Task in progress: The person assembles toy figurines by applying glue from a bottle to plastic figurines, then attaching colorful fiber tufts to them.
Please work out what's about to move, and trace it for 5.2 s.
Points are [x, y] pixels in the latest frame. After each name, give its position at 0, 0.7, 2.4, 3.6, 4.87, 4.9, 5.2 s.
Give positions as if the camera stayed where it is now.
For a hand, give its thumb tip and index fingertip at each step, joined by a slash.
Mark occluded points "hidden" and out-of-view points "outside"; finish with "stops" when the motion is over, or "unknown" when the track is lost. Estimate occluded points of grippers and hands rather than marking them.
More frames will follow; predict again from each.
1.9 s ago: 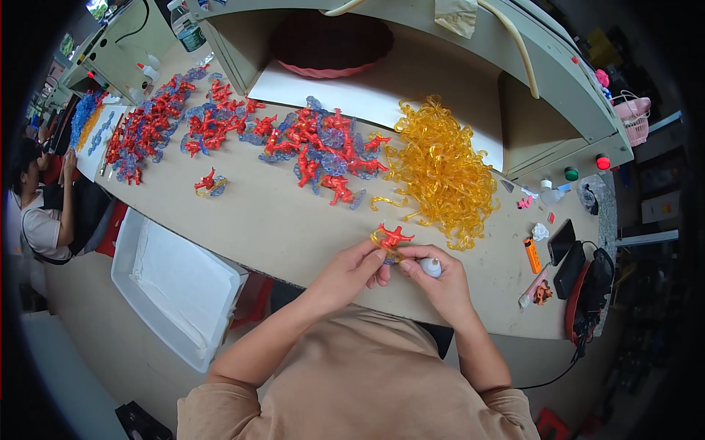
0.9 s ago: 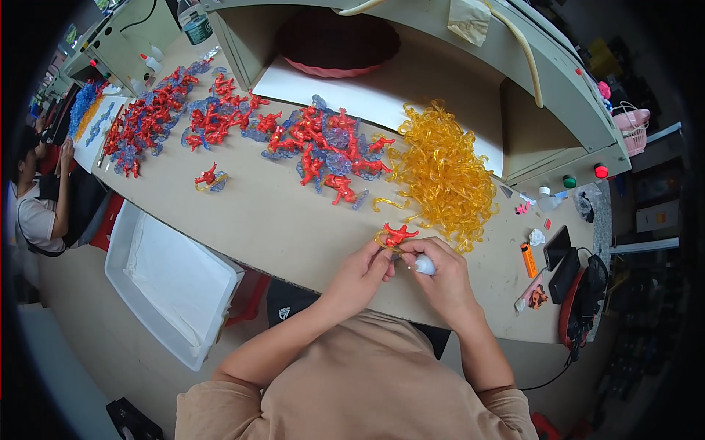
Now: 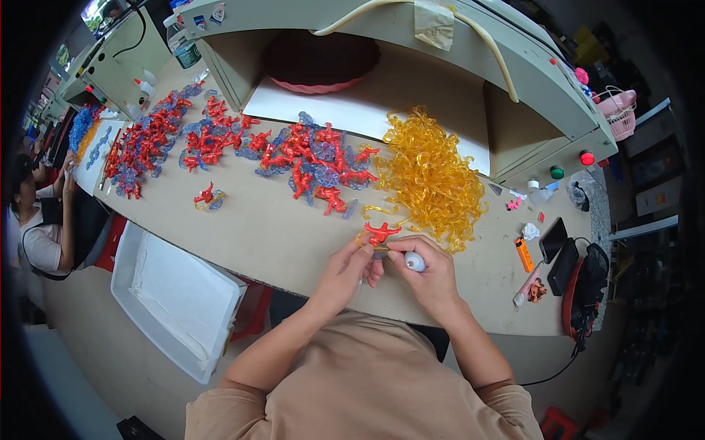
white glue bottle: [414, 262] [428, 255] [409, 257] [405, 275] [412, 273] stops
red figurine with blue base and yellow swirl: [378, 239] [367, 238] [369, 240] [379, 245] [383, 254] stops
left hand: [367, 246]/[380, 243] [361, 245]/[373, 253] [364, 247]/[377, 248] [372, 260]/[385, 260] [375, 270]/[379, 256] stops
right hand: [395, 258]/[396, 245] [421, 257]/[425, 246] [392, 265]/[412, 250] [388, 261]/[391, 248] [388, 268]/[396, 247] stops

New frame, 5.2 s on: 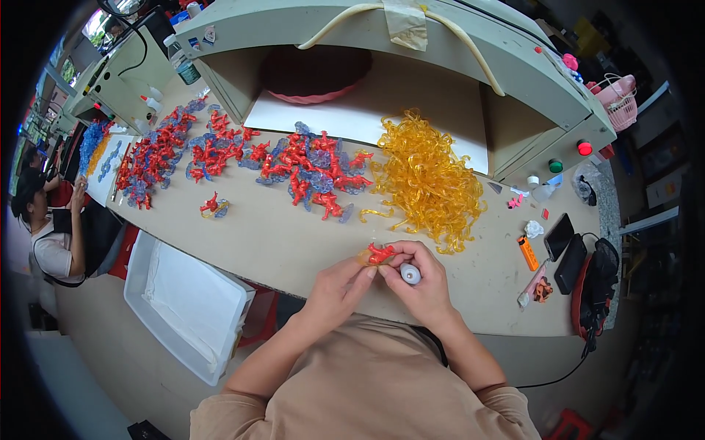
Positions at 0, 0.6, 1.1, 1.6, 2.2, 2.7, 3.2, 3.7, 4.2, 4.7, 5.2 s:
white glue bottle: [410, 274] [410, 273] [411, 283] [410, 286] [429, 267] [418, 268] [409, 266] [408, 267] [409, 267] [411, 263] [406, 270]
red figurine with blue base and yellow swirl: [379, 256] [379, 255] [373, 278] [370, 279] [358, 255] [356, 253] [356, 253] [356, 253] [355, 252] [359, 255] [363, 255]
left hand: [372, 271]/[376, 257] [372, 270]/[375, 259] [363, 280]/[374, 274] [367, 287]/[377, 252] [357, 258]/[359, 247] [359, 254]/[359, 246] [358, 255]/[360, 246] [359, 256]/[360, 247] [357, 255]/[359, 247] [361, 257]/[361, 244] [365, 258]/[364, 245]
right hand: [384, 271]/[392, 249] [385, 270]/[392, 248] [385, 287]/[384, 265] [387, 287]/[384, 263] [420, 276]/[426, 259] [404, 274]/[421, 258] [392, 274]/[411, 255] [389, 275]/[409, 256] [395, 273]/[413, 256] [385, 258]/[389, 249] [383, 260]/[389, 252]

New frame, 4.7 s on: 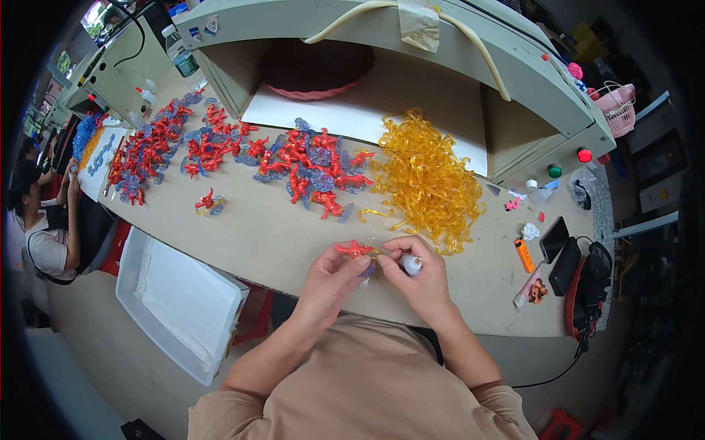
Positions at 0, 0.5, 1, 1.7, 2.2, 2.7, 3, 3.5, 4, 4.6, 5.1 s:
white glue bottle: [411, 264] [407, 271] [415, 266] [413, 266] [412, 266] [400, 287] [402, 281] [405, 278] [412, 279] [425, 270] [413, 271]
left hand: [361, 258]/[360, 245] [365, 258]/[363, 245] [368, 266]/[365, 252] [368, 266]/[365, 254] [367, 267]/[365, 254] [357, 253]/[358, 242] [350, 251]/[359, 241] [362, 272]/[359, 236] [336, 263]/[343, 246] [345, 265]/[353, 245] [348, 262]/[357, 244]
right hand: [385, 259]/[390, 250] [383, 261]/[389, 253] [386, 263]/[380, 254] [383, 266]/[379, 259] [383, 266]/[378, 259] [373, 274]/[377, 262] [374, 273]/[378, 263] [394, 263]/[383, 261] [392, 292]/[399, 275] [415, 275]/[425, 261] [398, 280]/[417, 261]

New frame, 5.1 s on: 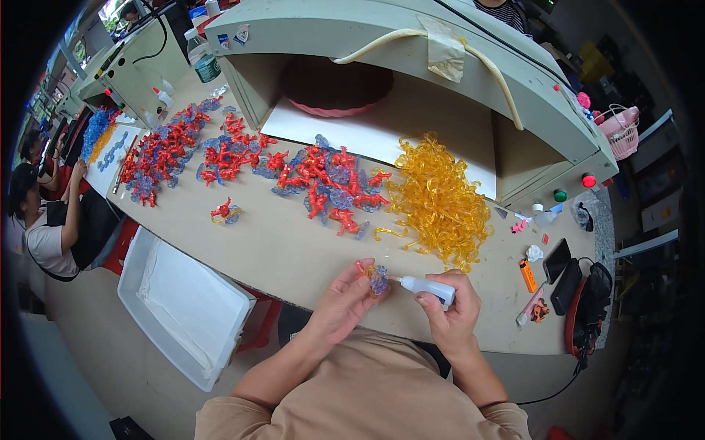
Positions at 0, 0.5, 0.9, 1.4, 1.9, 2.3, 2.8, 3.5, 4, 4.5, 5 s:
white glue bottle: [427, 288] [426, 288] [426, 289] [435, 298] [424, 302] [408, 303] [416, 292] [416, 294] [433, 298] [418, 305] [416, 303]
red figurine with blue base and yellow swirl: [374, 277] [376, 278] [376, 279] [379, 290] [382, 301] [364, 299] [177, 209] stops
red figurine with blue base and yellow swirl: [226, 212] [226, 212] [226, 212] [226, 212] [226, 212] [226, 212] [226, 212] [246, 222] [341, 278] [357, 288] [358, 286]
left hand: [364, 278]/[372, 261] [363, 277]/[372, 261] [364, 277]/[373, 261] [367, 289]/[376, 269] [378, 300]/[389, 284] [359, 298]/[369, 283] [184, 214]/[173, 199] [252, 226]/[244, 204] [328, 277]/[342, 260] [346, 288]/[357, 269] [346, 287]/[358, 269]
right hand: [413, 296]/[431, 279] [413, 295]/[430, 280] [411, 295]/[429, 281] [408, 297]/[417, 277] [393, 312]/[388, 291] [384, 310]/[380, 287] [395, 298]/[399, 273] [418, 299]/[411, 286] [431, 299]/[434, 289] [400, 318]/[424, 295] unknown

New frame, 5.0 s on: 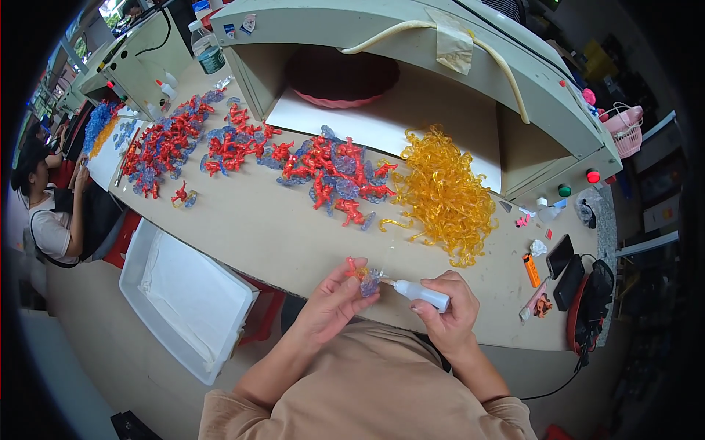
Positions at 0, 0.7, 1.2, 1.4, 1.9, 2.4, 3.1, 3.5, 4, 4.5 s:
white glue bottle: [422, 294] [419, 293] [430, 292] [425, 299] [425, 302] [421, 258] [435, 283] stops
red figurine with blue base and yellow swirl: [363, 277] [363, 278] [376, 296] [380, 301] [380, 300] [218, 203] [213, 203] stops
bunch of red and blue figurines: [235, 142] [235, 142] [235, 142] [235, 142] [235, 142] [235, 142] [248, 146] [277, 161] [287, 162] [285, 160]
left hand: [352, 278]/[363, 260] [353, 279]/[363, 260] [364, 294]/[380, 279] [369, 298]/[385, 282] [372, 298]/[386, 284] [226, 207]/[217, 193] [238, 131]/[216, 125] [273, 160]/[257, 152] [327, 202]/[308, 169] [294, 167]/[278, 151]

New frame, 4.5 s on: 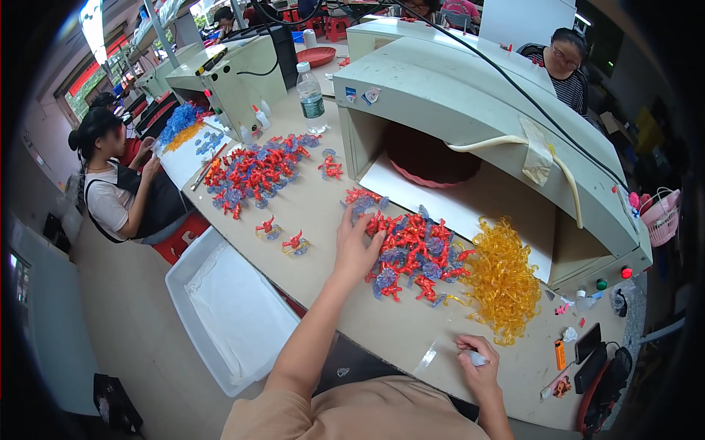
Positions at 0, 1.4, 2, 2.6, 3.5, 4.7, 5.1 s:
white glue bottle: [477, 359] [476, 364] [481, 366] [528, 348] [519, 364] [506, 362] [503, 371]
bunch of red and blue figurines: [376, 225] [386, 235] stops
red figurine with blue base: [387, 284] [387, 284] [376, 276] [403, 292] [454, 376] [459, 343] [458, 336]
translucent yellow swirl piece: hidden hidden hidden [516, 332] [501, 349] [488, 345] [487, 350]
left hand: [381, 233]/[369, 214] [364, 248]/[355, 229] [387, 287]/[381, 263] [402, 296]/[405, 276] [488, 351]/[489, 363] [461, 339]/[474, 333] [463, 350]/[471, 333]
right hand: [458, 356]/[464, 341] [456, 364]/[463, 348] [467, 361]/[472, 356] [521, 338]/[526, 331] [501, 354]/[496, 346] [488, 351]/[489, 342] [485, 360]/[488, 351]

